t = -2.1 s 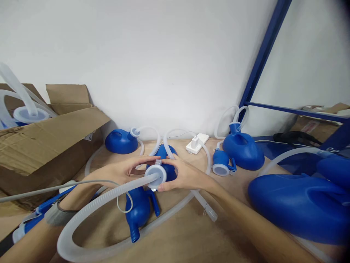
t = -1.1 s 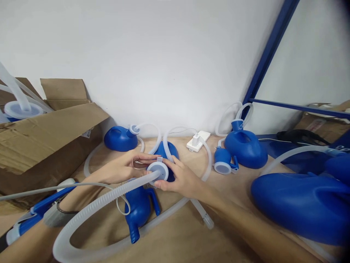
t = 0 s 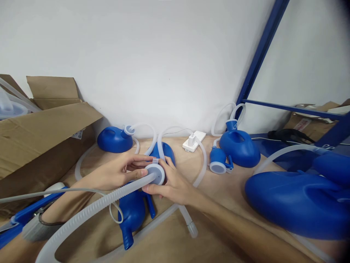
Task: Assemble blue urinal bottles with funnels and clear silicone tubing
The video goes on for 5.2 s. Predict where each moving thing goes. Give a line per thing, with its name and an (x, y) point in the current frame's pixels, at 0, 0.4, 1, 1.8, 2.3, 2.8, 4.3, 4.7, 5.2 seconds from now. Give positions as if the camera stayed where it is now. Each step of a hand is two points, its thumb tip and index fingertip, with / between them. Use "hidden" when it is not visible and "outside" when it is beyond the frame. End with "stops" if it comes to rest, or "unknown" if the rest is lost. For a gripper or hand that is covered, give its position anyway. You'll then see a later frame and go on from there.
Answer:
blue urinal bottle: (163, 158) (159, 156) (158, 159) (158, 164) (161, 169) stops
clear corrugated tube: (85, 213) (81, 220) (95, 218) (99, 214) (84, 257) (95, 245) (121, 236) (129, 226) (127, 236)
blue funnel with handle: (132, 212) (132, 212) (132, 212) (132, 212) (132, 212) (132, 222) (111, 119) (112, 126) (101, 140)
left hand: (148, 175)/(158, 159) (153, 175)/(159, 162) (158, 167)/(158, 164) (156, 168)/(157, 158) (141, 174)/(141, 176) (141, 201)/(139, 192) (77, 108)/(66, 101) (78, 116)/(71, 112) (75, 123)/(67, 123)

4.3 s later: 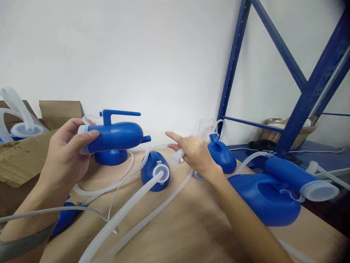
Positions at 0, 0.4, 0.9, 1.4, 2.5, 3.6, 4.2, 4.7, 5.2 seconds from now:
clear corrugated tube: (118, 218) (123, 219) (121, 225) (121, 223) (116, 222) (119, 215) (119, 216) (120, 216) (116, 218)
blue funnel with handle: (115, 137) (114, 141) (106, 150) (107, 156) (109, 147) hidden (96, 158) (99, 157) (97, 155)
left hand: (97, 131)/(90, 128) (96, 136)/(92, 133) (96, 140)/(90, 140) (93, 147)/(88, 140) (97, 130)/(103, 132) unknown
right hand: (172, 142)/(164, 133) (159, 134)/(163, 133) (155, 143)/(162, 149) (154, 147)/(163, 154) (148, 151)/(150, 147) (147, 151)/(152, 152) (140, 164)/(145, 155) (142, 159)/(146, 152) (139, 160)/(145, 151)

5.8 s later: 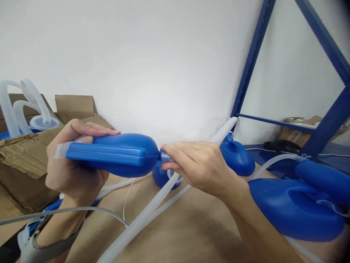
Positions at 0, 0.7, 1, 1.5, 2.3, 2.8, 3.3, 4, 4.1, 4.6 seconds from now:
blue funnel with handle: (119, 154) (133, 152) (123, 147) (120, 150) (107, 139) (114, 141) (117, 144) (120, 147) (120, 149) (127, 155)
left hand: (95, 136)/(99, 138) (111, 138)/(116, 136) (98, 133)/(107, 130) (92, 136)/(100, 133) (76, 133)/(87, 128) (77, 134)/(89, 129) unknown
right hand: (159, 166)/(165, 153) (161, 163)/(163, 146) (165, 153)/(166, 143) (165, 155)/(166, 148) (171, 150)/(160, 143) (165, 138)/(157, 149) (164, 141)/(157, 151) (157, 143)/(155, 158) (157, 143)/(154, 158) (160, 141)/(160, 159)

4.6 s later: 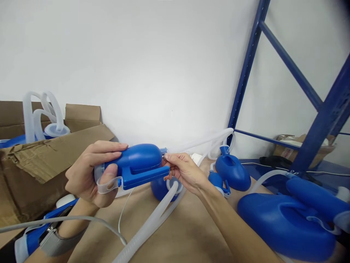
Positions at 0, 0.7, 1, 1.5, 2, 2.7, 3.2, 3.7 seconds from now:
blue urinal bottle: (162, 188) (162, 188) (162, 188) (162, 188) (165, 182) (176, 182) (188, 176) (214, 167)
clear corrugated tube: (147, 228) (148, 226) (149, 226) (149, 222) (138, 229) (253, 213) (268, 212) (225, 231)
blue funnel with handle: (137, 164) (133, 154) (135, 157) (137, 155) (112, 141) (142, 170) (142, 160) (159, 179)
left hand: (118, 163)/(122, 157) (114, 142)/(119, 143) (115, 149)/(118, 148) (120, 149)/(122, 147) (96, 133)/(96, 134) (138, 160)/(143, 150) (129, 162)/(148, 148) (152, 184)/(160, 167)
right hand: (163, 152)/(162, 169) (160, 155)/(156, 167) (160, 155)/(156, 169) (162, 151)/(155, 165) (173, 180)/(166, 171) (187, 179)/(188, 170) (205, 176)/(200, 159) (234, 162)/(236, 149)

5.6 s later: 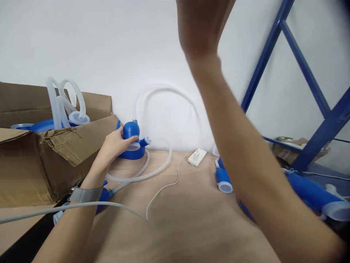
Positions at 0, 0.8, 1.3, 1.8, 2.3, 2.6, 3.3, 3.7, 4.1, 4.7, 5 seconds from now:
blue urinal bottle: hidden (265, 72) (216, 96) (177, 130) (169, 147) (171, 148) (176, 153) stops
clear corrugated tube: (167, 87) (182, 165) (176, 179) (155, 183) (149, 188) (150, 192) (143, 165) (148, 162) (144, 163) stops
blue funnel with handle: (131, 132) (167, 144) (158, 149) (150, 154) (143, 158) (146, 158) (156, 166) stops
blue funnel with handle: (223, 178) (223, 178) (223, 178) (223, 178) (223, 178) (223, 178) (223, 178) (227, 176) (221, 175) (194, 186) (186, 193)
translucent round lid: (225, 187) (225, 187) (225, 187) (225, 187) (225, 187) (225, 187) (225, 187) (221, 184) (217, 182) (187, 193) (177, 199)
clear corrugated tube: (218, 143) (218, 143) (218, 143) (218, 143) (218, 143) (218, 143) (218, 143) (218, 143) (218, 143) (219, 164) (218, 168)
left hand: (139, 135)/(128, 128) (170, 150)/(158, 134) unknown

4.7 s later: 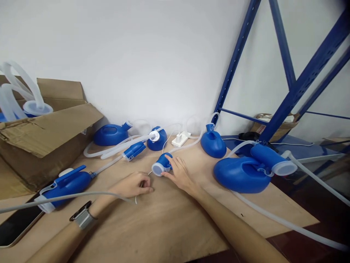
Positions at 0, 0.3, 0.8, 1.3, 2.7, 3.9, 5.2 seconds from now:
blue funnel with handle: (164, 163) (157, 170) (158, 171) (160, 173) (161, 172) (143, 169) (143, 166)
translucent round lid: (157, 169) (148, 176) (151, 181) (154, 187) (108, 182) stops
clear corrugated tube: (195, 142) (194, 146) (194, 147) (193, 147) (195, 152) (197, 150) (196, 155)
left hand: (154, 187)/(145, 189) (149, 178)/(146, 164) (153, 183)/(154, 185) (157, 188)/(155, 196) (153, 181)/(148, 187) (143, 175)/(138, 165) (139, 165)/(139, 169)
right hand: (161, 172)/(164, 155) (156, 179)/(156, 164) (156, 184)/(156, 174) (155, 186)/(163, 178) (157, 177)/(155, 169) (162, 172)/(167, 152) (160, 169)/(157, 174)

